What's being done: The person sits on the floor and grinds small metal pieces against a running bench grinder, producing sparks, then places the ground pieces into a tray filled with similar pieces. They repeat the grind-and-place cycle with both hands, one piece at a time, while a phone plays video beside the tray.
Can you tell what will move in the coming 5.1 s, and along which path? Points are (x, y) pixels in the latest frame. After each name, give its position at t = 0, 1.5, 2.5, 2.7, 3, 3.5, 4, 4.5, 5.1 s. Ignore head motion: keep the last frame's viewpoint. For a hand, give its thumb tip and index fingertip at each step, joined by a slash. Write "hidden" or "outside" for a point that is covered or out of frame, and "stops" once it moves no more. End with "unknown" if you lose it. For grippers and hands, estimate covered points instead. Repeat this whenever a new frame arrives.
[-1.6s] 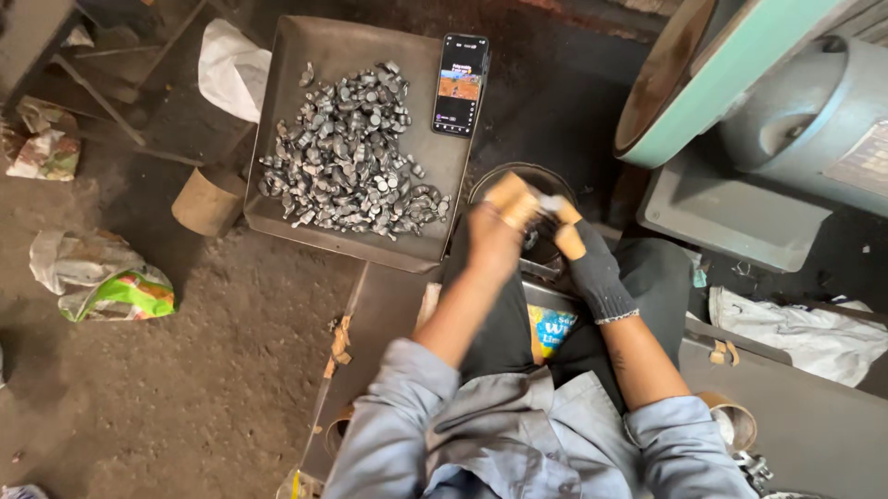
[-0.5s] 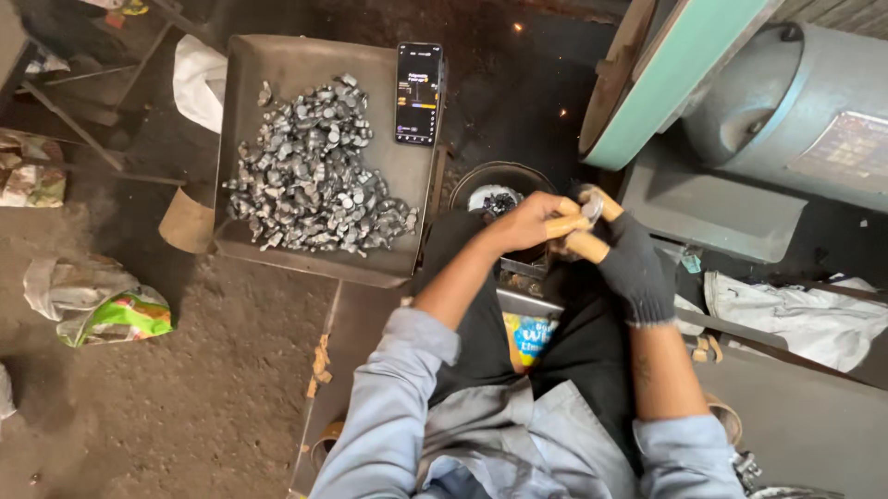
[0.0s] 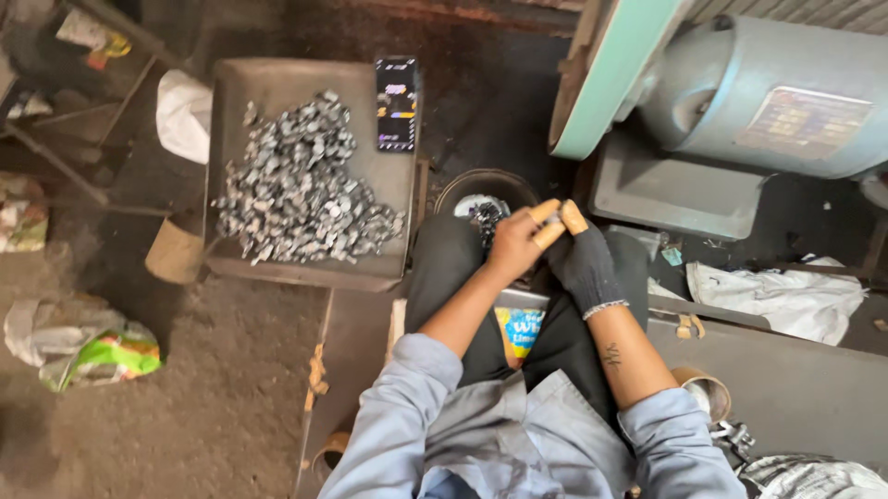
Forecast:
small shiny metal piece: (554, 218) (579, 180) hidden hidden hidden hidden hidden hidden hidden
small shiny metal piece: hidden hidden hidden (386, 173) (539, 222) (555, 172) (551, 170) (546, 168) (562, 206)
left hand: (561, 221)/(556, 193) (564, 199)/(564, 184) (377, 192)/(377, 186) (399, 191)/(397, 184) (534, 237)/(542, 233) (554, 175)/(565, 175) (544, 235)/(536, 233) (540, 175)/(540, 161) (567, 226)/(563, 218)
right hand: (567, 206)/(556, 202) (564, 180)/(562, 179) (494, 253)/(505, 224) (487, 266)/(497, 237) (541, 226)/(525, 221) (538, 177)/(539, 182) (545, 238)/(555, 210) (548, 190)/(533, 173) (557, 210)/(561, 205)

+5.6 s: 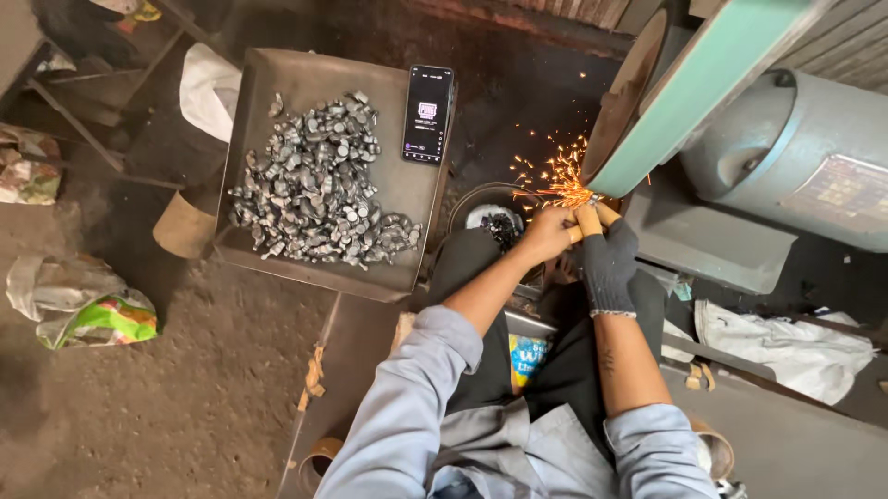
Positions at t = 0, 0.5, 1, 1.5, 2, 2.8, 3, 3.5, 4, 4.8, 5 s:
small shiny metal piece: (590, 198) (579, 214) (555, 190) hidden hidden hidden hidden hidden hidden hidden hidden
small shiny metal piece: hidden hidden hidden hidden (406, 208) (550, 265) (569, 250) (586, 248) (580, 216) (562, 190) (553, 188)
left hand: (592, 223)/(584, 219) (574, 212)/(578, 201) (542, 186)/(526, 158) (414, 193)/(418, 158) (415, 218)/(404, 187) (447, 138)/(431, 100) (512, 207)/(507, 186) (570, 259)/(584, 266) (570, 225)/(580, 225) (553, 191)/(554, 176) (546, 206)/(549, 193)
right hand: (584, 204)/(590, 201) (587, 218)/(574, 210) (549, 226)/(549, 199) (503, 286)/(512, 264) (503, 305)/(510, 275) (544, 275)/(540, 259) (560, 263)/(556, 248) (570, 274)/(561, 251) (560, 233)/(567, 218) (564, 205)/(553, 191) (559, 225)/(544, 200)

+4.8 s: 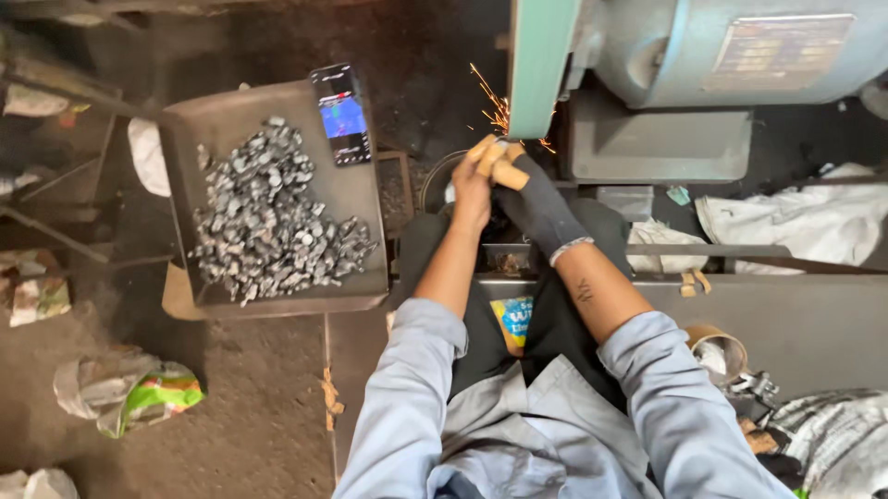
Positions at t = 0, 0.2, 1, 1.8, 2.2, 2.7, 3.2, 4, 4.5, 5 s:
small shiny metal piece: (505, 143) (493, 144) (524, 146) (508, 139) hidden hidden hidden hidden hidden hidden
left hand: (498, 146)/(496, 130) (495, 164)/(495, 150) (531, 174)/(527, 166) (498, 120)/(497, 108) (371, 214)/(355, 196) (366, 210)/(368, 194) (522, 225)/(502, 199) (523, 293)/(512, 270) (529, 306)/(518, 279) (529, 300)/(518, 276)
right hand: (508, 158)/(494, 147) (506, 180)/(487, 159) (517, 154)/(525, 148) (501, 154)/(491, 141) (477, 234)/(485, 198) (485, 256)/(487, 220) (506, 243)/(512, 209) (502, 291)/(498, 271) (524, 317)/(519, 305) (526, 316)/(521, 302)

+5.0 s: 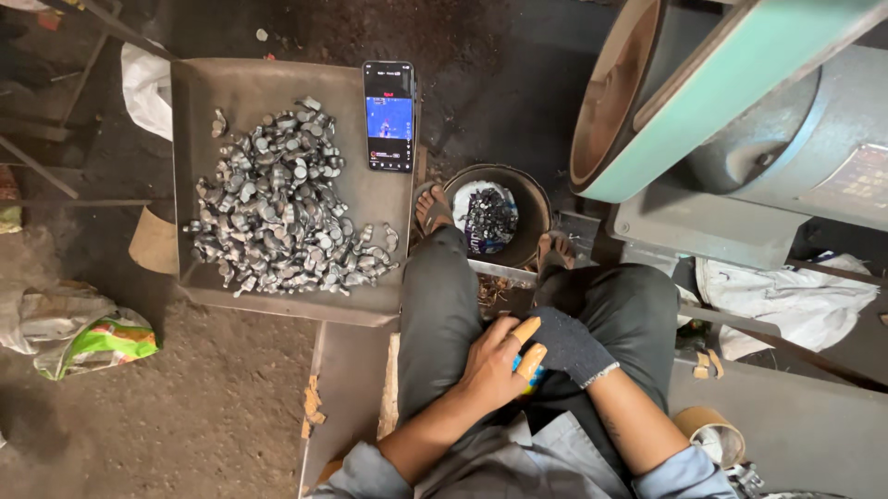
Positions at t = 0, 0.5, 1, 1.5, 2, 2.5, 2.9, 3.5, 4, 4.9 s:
left hand: (541, 349)/(535, 321) (542, 330)/(535, 303) (543, 345)/(538, 315) (545, 348)/(540, 318) (548, 318)/(541, 292) (547, 311)/(541, 285) stops
right hand: (523, 351)/(521, 336) (519, 333)/(514, 318) (523, 344)/(521, 331) (527, 348)/(525, 335) (516, 318)/(511, 305) (511, 311)/(511, 300) (511, 308)/(509, 298) (515, 303)/(514, 293) stops

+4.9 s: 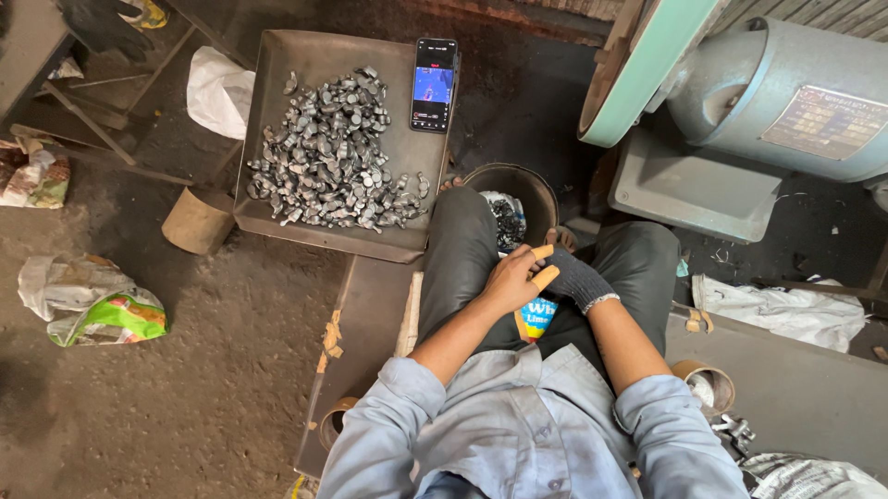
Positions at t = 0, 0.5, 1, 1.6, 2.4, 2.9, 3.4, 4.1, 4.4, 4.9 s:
small shiny metal piece: hidden hidden hidden (568, 248) (567, 195) (566, 164) (569, 200) (576, 172) (564, 182) (550, 159)
left hand: (555, 273)/(550, 250) (554, 274)/(549, 250) (550, 264)/(544, 243) (564, 259)/(579, 269) (565, 227)/(559, 225) (559, 171)/(559, 158) (565, 219)/(563, 211) (573, 194)/(569, 181) (558, 186)/(560, 176) (516, 160)/(501, 130)
right hand: (522, 272)/(527, 267) (522, 271)/(527, 266) (519, 268)/(516, 255) (578, 236)/(558, 228) (576, 223)/(598, 189) (554, 187)/(551, 172) (568, 204)/(569, 196) (567, 177)/(581, 175) (576, 181)/(562, 177) (543, 192)/(560, 167)

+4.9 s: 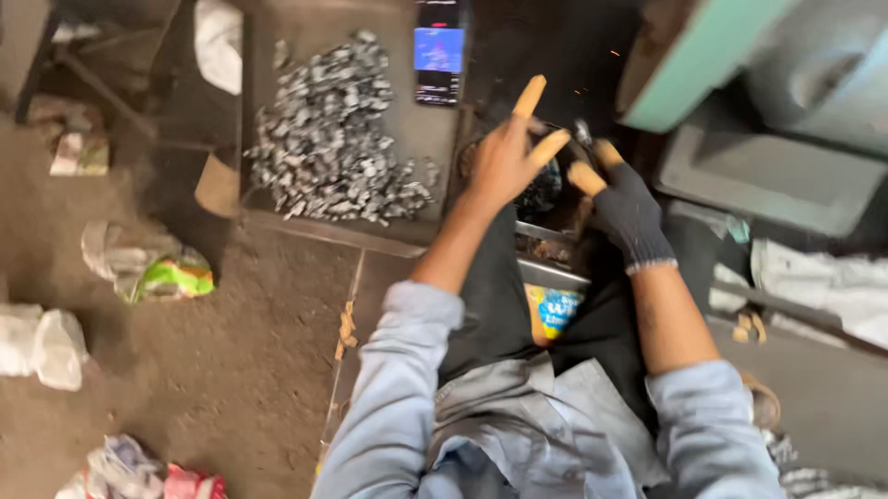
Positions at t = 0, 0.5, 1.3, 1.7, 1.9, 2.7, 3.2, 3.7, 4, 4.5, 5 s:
small shiny metal piece: hidden hidden (434, 122) (480, 146) (583, 200) (617, 157) (608, 184) (592, 162) (611, 133) (616, 144) (597, 149)
left hand: (541, 135)/(525, 97) (434, 140)/(427, 122) (438, 137)/(427, 126) (499, 165)/(488, 131) (571, 209)/(582, 207) (603, 166)/(611, 173) (608, 200)/(603, 166) (585, 179)/(583, 167) (617, 172)/(618, 169) (606, 174)/(606, 159) (584, 155)/(595, 145)
right hand: (572, 175)/(596, 140) (524, 239)/(536, 206) (526, 259)/(532, 224) (534, 245)/(552, 198) (589, 217)/(585, 196) (594, 182)/(602, 158) (623, 175)/(609, 169) (588, 185)/(591, 153) (613, 151)/(605, 155) (604, 151)/(612, 151) (608, 155)/(596, 152)

